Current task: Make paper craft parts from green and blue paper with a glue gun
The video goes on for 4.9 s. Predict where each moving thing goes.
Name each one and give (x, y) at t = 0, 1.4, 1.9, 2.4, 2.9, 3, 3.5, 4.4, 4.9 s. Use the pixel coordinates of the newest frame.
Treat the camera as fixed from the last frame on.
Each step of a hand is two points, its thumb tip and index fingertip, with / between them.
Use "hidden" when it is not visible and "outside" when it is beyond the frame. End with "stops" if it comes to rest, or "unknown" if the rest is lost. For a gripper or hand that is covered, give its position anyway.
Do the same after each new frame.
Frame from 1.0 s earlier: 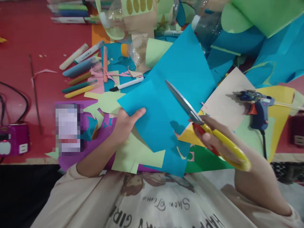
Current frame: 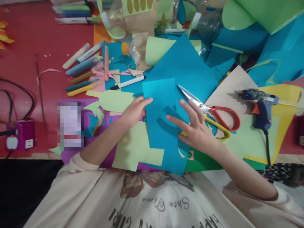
left hand: (154, 98)/(154, 100) (157, 109)/(153, 91) (154, 105)/(153, 95) (154, 107)/(156, 97) (153, 108)/(156, 98) (153, 108)/(156, 99) (154, 108)/(156, 100) stops
right hand: (177, 127)/(167, 119) (168, 103)/(171, 93) (167, 105)/(165, 97) (165, 106)/(164, 99) (165, 106)/(165, 100) stops

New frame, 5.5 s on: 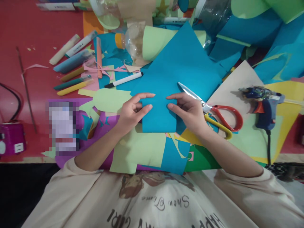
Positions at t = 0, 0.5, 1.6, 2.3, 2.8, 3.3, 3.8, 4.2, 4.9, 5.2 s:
small blue paper piece: (159, 115) (159, 115) (159, 115) (159, 115) (159, 116) (158, 127) (160, 109) (160, 99) (164, 95) (164, 95)
left hand: (152, 107)/(156, 97) (153, 106)/(157, 100) (152, 106)/(156, 96) (152, 106)/(156, 98) (152, 107)/(157, 100) (155, 116)/(162, 113) (153, 113)/(156, 94) (143, 97)/(134, 82) (146, 101)/(146, 100) (147, 100)/(149, 102)
right hand: (166, 104)/(166, 101) (167, 104)/(166, 101) (172, 101)/(167, 101) (171, 100)/(166, 101) (177, 96)/(168, 98) (161, 114)/(162, 115) (174, 98)/(179, 105) (173, 98)/(178, 104) (177, 94)/(183, 100) (178, 94)/(182, 101)

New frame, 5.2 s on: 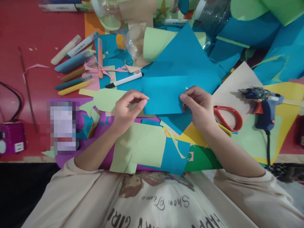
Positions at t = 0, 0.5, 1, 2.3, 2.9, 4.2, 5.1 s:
small blue paper piece: (164, 95) (163, 96) (163, 97) (164, 96) (165, 93) (168, 91) (168, 85)
left hand: (147, 100)/(149, 102) (147, 101)/(149, 98) (148, 105)/(146, 86) (147, 104)/(147, 85) (147, 103)/(144, 83) (148, 106)/(151, 91) (154, 114)/(146, 77)
right hand: (179, 94)/(182, 101) (178, 95)/(181, 101) (178, 94)/(182, 101) (178, 94)/(182, 100) (182, 92)/(185, 99) (184, 91)/(187, 98) (179, 97)/(179, 103)

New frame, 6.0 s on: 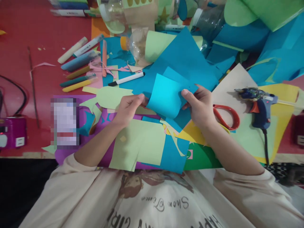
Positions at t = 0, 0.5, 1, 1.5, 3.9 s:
scissors with red and yellow handles: (215, 111) (215, 111) (215, 111) (206, 108) (204, 120)
small blue paper piece: (167, 95) (174, 93) (164, 98) (155, 100) hidden
left hand: (144, 95)/(141, 109) (155, 103)/(153, 106) (154, 104)/(156, 101) (151, 110)/(154, 99) unknown
right hand: (181, 90)/(189, 99) (193, 80)/(188, 96) (172, 97)/(178, 100) (202, 112)/(198, 107) (198, 130)/(196, 115)

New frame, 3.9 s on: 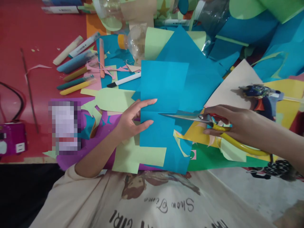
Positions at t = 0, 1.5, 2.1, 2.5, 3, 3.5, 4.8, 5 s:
scissors with red and yellow handles: (208, 120) (209, 120) (208, 122) (202, 121) (203, 121) (197, 123) (194, 122) (195, 121)
right hand: (203, 131)/(199, 114) (206, 131)/(199, 116) (207, 131)/(199, 116) (201, 133)/(194, 117) (202, 130)/(195, 116) (194, 131)/(189, 118) (197, 127)/(186, 119) (193, 126)/(189, 118)

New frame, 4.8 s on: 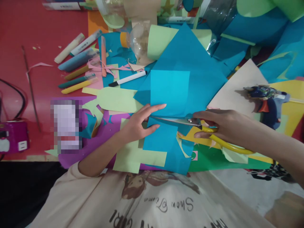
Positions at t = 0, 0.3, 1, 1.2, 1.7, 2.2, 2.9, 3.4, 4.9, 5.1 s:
scissors with red and yellow handles: (196, 123) (197, 121) (216, 107) stops
large blue paper sheet: (195, 71) (195, 71) (191, 80) (189, 76) (189, 71) stops
small blue paper piece: (168, 104) (166, 98) (155, 86) (161, 104) (161, 107) (164, 104) (167, 105) (165, 103) (164, 106) (166, 106)
small blue paper piece: hidden (160, 133) (148, 126) stops
left hand: (160, 126)/(165, 106) (158, 122)/(162, 103) (148, 102)/(152, 96) (164, 115)/(169, 99) (158, 99)/(155, 90) (159, 106)/(159, 101) (157, 105)/(164, 103) (161, 107)/(161, 94) (162, 110)/(163, 106) (162, 109)/(163, 104)
right hand: (200, 127)/(188, 119) (196, 127)/(191, 119) (221, 116)/(218, 108) (207, 113)/(205, 100) (168, 99)/(170, 98) (170, 100)/(169, 100) (172, 103)/(166, 102) (167, 104)/(163, 102) (167, 107)/(164, 105) (169, 106)/(166, 105)

